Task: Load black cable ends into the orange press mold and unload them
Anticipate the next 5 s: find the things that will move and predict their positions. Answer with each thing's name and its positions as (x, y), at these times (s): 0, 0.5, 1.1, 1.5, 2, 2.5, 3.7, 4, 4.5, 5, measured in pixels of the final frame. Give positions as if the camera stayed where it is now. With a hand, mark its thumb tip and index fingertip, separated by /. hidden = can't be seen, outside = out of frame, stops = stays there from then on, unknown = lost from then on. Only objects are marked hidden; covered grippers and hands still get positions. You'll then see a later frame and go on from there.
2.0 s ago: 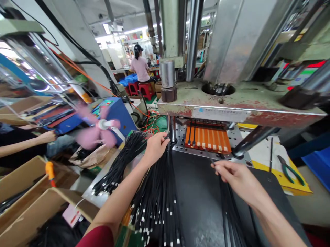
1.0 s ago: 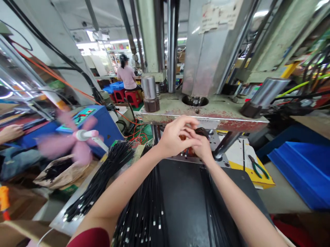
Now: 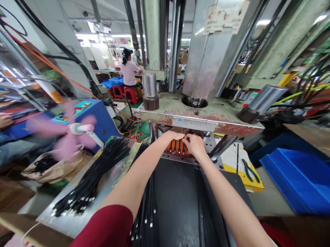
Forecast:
pair of flat black cables: hidden hidden hidden (173, 166) (195, 174) (197, 146) (195, 148) (195, 150) (190, 146) (191, 145)
left hand: (190, 130)/(188, 131) (151, 160)/(146, 159) (151, 159)/(146, 157) (160, 154)/(160, 155) (214, 156)/(207, 155) (207, 147)/(205, 136) (197, 133)/(194, 133) (190, 139)/(190, 137) (146, 146)/(142, 146) (148, 144)/(146, 145)
right hand: (184, 140)/(184, 141) (215, 182)/(218, 186) (198, 177)/(196, 178) (180, 176)/(174, 176) (192, 176)/(187, 177) (193, 140)/(193, 144) (193, 144)/(195, 145) (193, 147)/(197, 143) (196, 138)/(198, 139) (204, 169)/(204, 172)

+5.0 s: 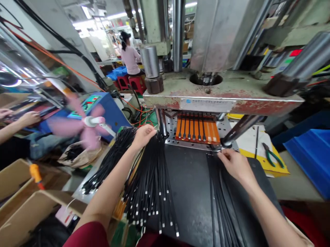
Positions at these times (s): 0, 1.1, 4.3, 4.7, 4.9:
pair of flat black cables: hidden (232, 114) (217, 127) stops
left hand: (156, 131)/(154, 133) (277, 78)/(270, 79) (131, 228)/(126, 228) (133, 228)/(130, 230) (135, 227)/(132, 229)
right hand: (216, 153)/(217, 157) (213, 132)/(212, 136) unknown

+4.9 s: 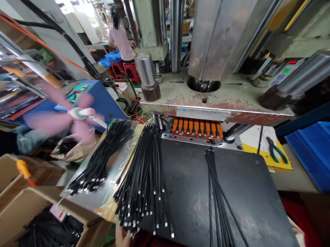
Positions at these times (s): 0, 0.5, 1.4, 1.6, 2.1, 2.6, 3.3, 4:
pair of flat black cables: hidden hidden hidden hidden hidden (193, 175) (172, 155) (150, 147)
left hand: (130, 219)/(128, 220) (134, 245)/(149, 234) (156, 140)/(159, 138) (154, 140)/(149, 141) (150, 135)/(148, 138) (194, 153)/(190, 152) (161, 123)/(157, 130) (136, 132)/(128, 125)

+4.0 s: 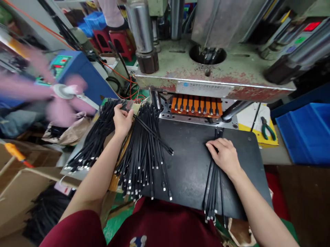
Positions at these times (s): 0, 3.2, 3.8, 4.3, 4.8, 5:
pair of flat black cables: (147, 128) hidden hidden (145, 137) stops
bunch of molded black cables: hidden hidden (201, 154) (101, 143) (101, 141) (104, 140)
bunch of flat black cables: hidden (196, 117) (263, 149) (233, 159) (204, 169) (204, 169)
right hand: (207, 144)/(206, 145) (202, 96)/(200, 98) (271, 150)/(256, 149) unknown

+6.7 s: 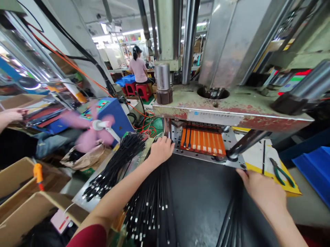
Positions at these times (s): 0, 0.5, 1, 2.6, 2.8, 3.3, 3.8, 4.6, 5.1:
pair of flat black cables: hidden hidden (208, 190) (198, 144) (200, 137) stops
pair of flat black cables: hidden hidden hidden hidden hidden hidden (212, 178) (210, 142) (208, 143)
left hand: (173, 143)/(170, 141) (159, 143)/(161, 139) (208, 159)/(206, 160) (201, 127)/(200, 126) (179, 141)/(177, 139) (158, 139)/(160, 139) (222, 165)/(215, 170) (210, 154)/(212, 148) (213, 158)/(213, 145)
right hand: (231, 170)/(239, 177) (220, 175)/(218, 171) (202, 166)/(197, 169) (203, 137)/(204, 137) (233, 160)/(233, 164) (236, 175)/(239, 179) (217, 166)/(218, 170) (209, 134)/(211, 140) (211, 135)/(209, 132)

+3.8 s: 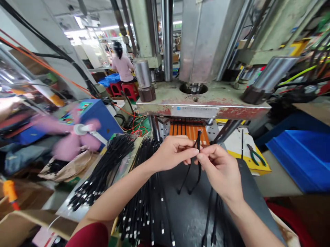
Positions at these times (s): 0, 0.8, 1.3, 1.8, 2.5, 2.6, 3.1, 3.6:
pair of flat black cables: (194, 165) (195, 134) (194, 135) (197, 138) (191, 133) (191, 133) hidden hidden
pair of flat black cables: hidden hidden hidden hidden hidden (213, 174) (193, 166) (209, 135)
left hand: (201, 152)/(197, 158) (195, 145)/(197, 139) (199, 149)/(198, 137) (196, 126)/(196, 121) (148, 138)/(144, 140) (149, 137)/(144, 141) (215, 146)/(204, 150) (232, 126)/(229, 117)
right hand: (199, 154)/(200, 157) (194, 127)/(196, 133) (197, 127)/(195, 126) (202, 134)/(202, 133) unknown

